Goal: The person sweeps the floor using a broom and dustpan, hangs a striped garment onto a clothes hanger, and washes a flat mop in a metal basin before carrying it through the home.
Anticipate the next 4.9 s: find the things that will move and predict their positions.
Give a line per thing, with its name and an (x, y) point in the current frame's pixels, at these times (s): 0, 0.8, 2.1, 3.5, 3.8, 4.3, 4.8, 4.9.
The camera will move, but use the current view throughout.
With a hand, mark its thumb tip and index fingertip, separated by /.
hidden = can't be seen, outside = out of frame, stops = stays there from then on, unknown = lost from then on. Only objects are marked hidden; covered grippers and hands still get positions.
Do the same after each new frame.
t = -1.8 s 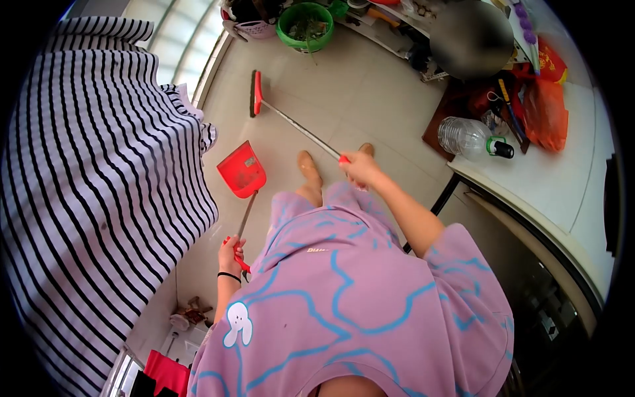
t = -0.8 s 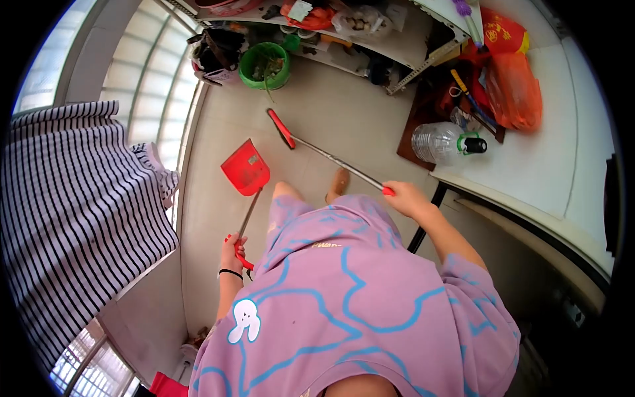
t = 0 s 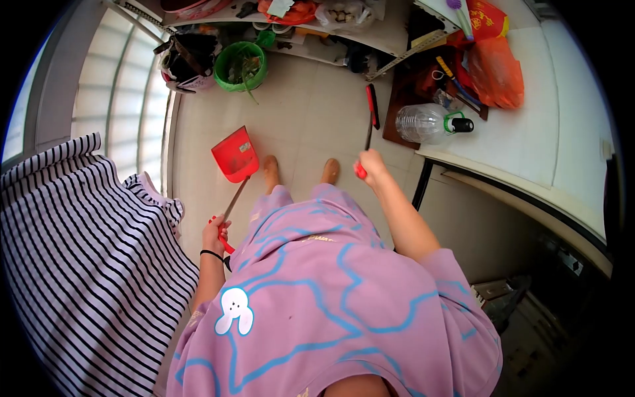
red broom with metal handle: (370, 129) (292, 103) (301, 105) (316, 136) (323, 113) (306, 113) (304, 127) (306, 126)
red long-handled dustpan: (236, 159) (225, 154) (251, 136) (254, 136) (254, 136) (248, 137) stops
left hand: (221, 215)/(221, 219) (209, 211)/(207, 213) (223, 165)/(222, 162) stops
right hand: (360, 155)/(360, 153) (302, 148)/(305, 130) (353, 140)/(348, 129) (379, 183)/(375, 171) (349, 153)/(350, 140) (363, 155)/(359, 142) (368, 157)/(362, 144) (369, 160)/(363, 147)

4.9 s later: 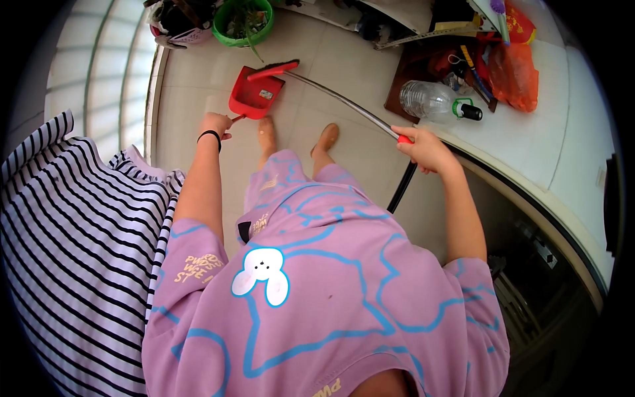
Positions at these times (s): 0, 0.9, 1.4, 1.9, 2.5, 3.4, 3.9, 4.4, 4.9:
red broom with metal handle: (335, 95) (332, 126) (382, 159) (364, 171) (353, 216) (358, 164) (311, 182) (392, 176) (377, 177)
red long-handled dustpan: (254, 97) (259, 100) (269, 113) (280, 122) (278, 141) (253, 132) (243, 132) (310, 83) outside
left hand: (230, 125)/(226, 122) (234, 127)/(232, 125) (214, 151)/(210, 153) (222, 147)/(222, 142) (216, 164)/(216, 159) (192, 172)/(193, 167) (192, 168)/(185, 164) (186, 183)/(184, 183) (217, 123)/(224, 126)
right hand: (403, 146)/(395, 129) (387, 185)/(383, 168) (390, 219)/(394, 207) (359, 233)/(363, 220) (341, 282)/(348, 269) (353, 219)/(358, 202) (339, 254)/(342, 239) (375, 248)/(382, 236) (367, 246)/(372, 234)

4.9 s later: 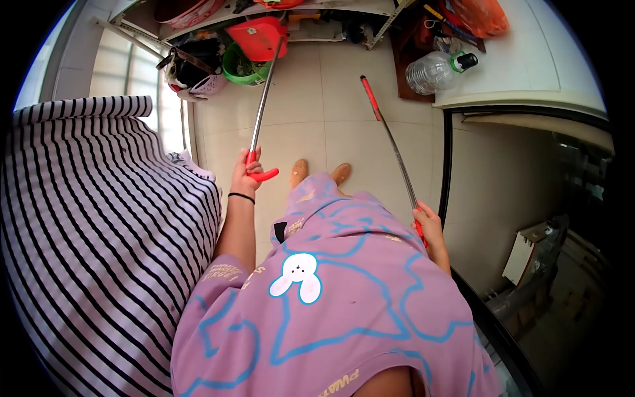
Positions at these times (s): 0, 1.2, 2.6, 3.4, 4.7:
red broom with metal handle: (393, 144) (354, 106) (378, 112) (442, 138) outside
red long-handled dustpan: (261, 40) (251, 41) (257, 40) (322, 68) (329, 50)
left hand: (246, 148)/(252, 150) (260, 141)/(266, 140) (270, 148)/(275, 146) (304, 147)/(305, 148) (334, 31)/(339, 40)
right hand: (415, 210)/(417, 202) (385, 185)/(387, 168) (425, 187)/(421, 173) (462, 191)/(456, 194) outside

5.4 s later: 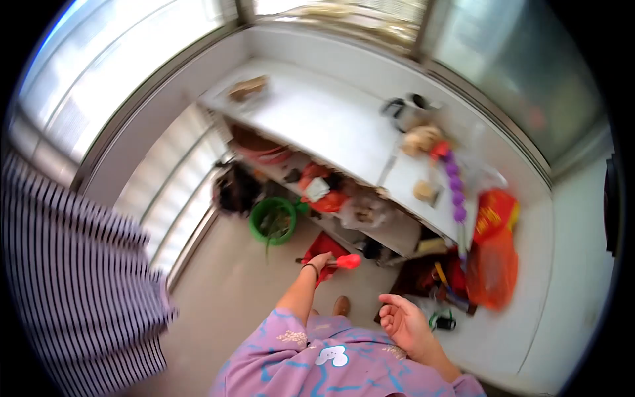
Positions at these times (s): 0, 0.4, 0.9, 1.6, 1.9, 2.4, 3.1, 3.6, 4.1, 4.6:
red broom with metal handle: (332, 262) (323, 255) (285, 342) stops
red long-handled dustpan: (323, 254) (319, 277) (291, 300) (291, 300) (291, 300) (291, 300) (291, 300) hidden hidden hidden
black and white striped garment: (79, 288) (79, 288) (79, 288) (64, 225) (34, 190) (94, 216) (169, 377) outside outside hidden
green clothes hanger: hidden hidden hidden hidden hidden hidden (78, 388) (193, 396) (219, 338) outside
left hand: (330, 254)/(337, 261) (309, 266)/(304, 260) unknown
right hand: (397, 297)/(384, 299) (340, 320)/(332, 323) outside/(147, 396) unknown

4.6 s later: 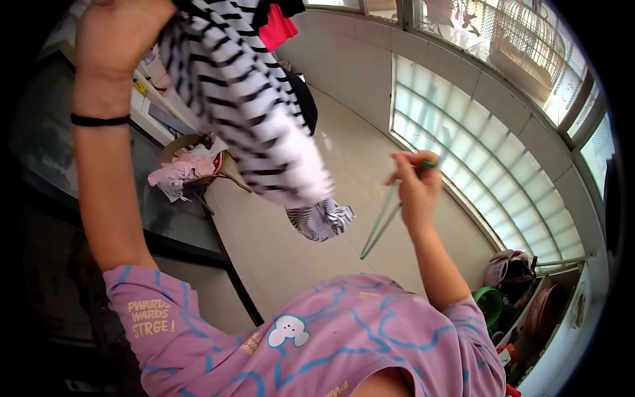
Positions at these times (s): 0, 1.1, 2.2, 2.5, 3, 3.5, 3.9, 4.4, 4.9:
black and white striped garment: (258, 119) (373, 137) (370, 185) (363, 179) (415, 160) (436, 183) (428, 187) (392, 191) (384, 171)
green clothes hanger: (392, 203) (410, 112) (336, 111) (367, 80) (462, 125) (498, 89) (491, 84) (446, 68) (448, 57)
left hand: outside (280, 84)/(296, 78) (348, 145)/(359, 136) (362, 145)/(359, 147) (386, 190)/(393, 196) (393, 144)/(399, 145) (370, 158)/(378, 167) (364, 180)/(337, 185) (313, 139)/(312, 142)
right hand: (401, 158)/(411, 156) (372, 2)/(378, 9) (335, 147)/(344, 134) (376, 113)/(379, 110) (432, 64)/(433, 68) (500, 117)/(502, 114) (491, 114)/(493, 112) (448, 99)/(449, 92) (449, 79)/(450, 74)

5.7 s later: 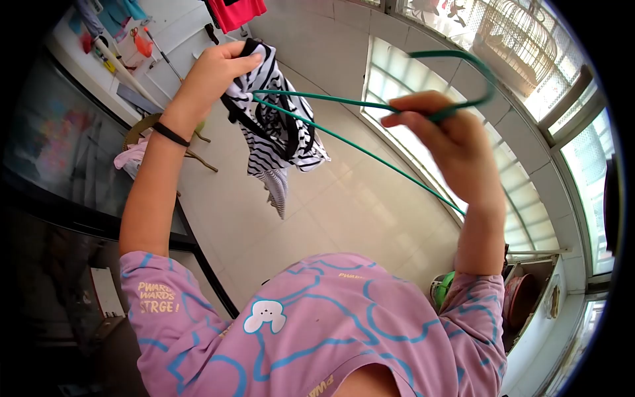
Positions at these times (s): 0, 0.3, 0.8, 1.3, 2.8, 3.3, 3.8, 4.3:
black and white striped garment: (278, 129) (312, 148) (312, 131) (292, 129) (351, 114) (278, 106) (267, 139) (245, 159)
green clothes hanger: (367, 106) (357, 70) (379, 85) (385, 101) (406, 82) (312, 44) (291, 78) (244, 91)
left hand: (258, 56)/(263, 60) (315, 57)/(310, 51) (283, 3)/(285, 1) (284, 6)/(287, 4) outside (168, 8)/outside (241, 63)/(235, 53) (173, 84)/(172, 74)
right hand: (407, 118)/(397, 109) (364, 62)/(360, 67) (405, 167)/(405, 163) (343, 143)/(333, 144) (307, 174)/(296, 147) (346, 151)/(340, 131) (346, 130)/(345, 135) (325, 139)/(329, 135)

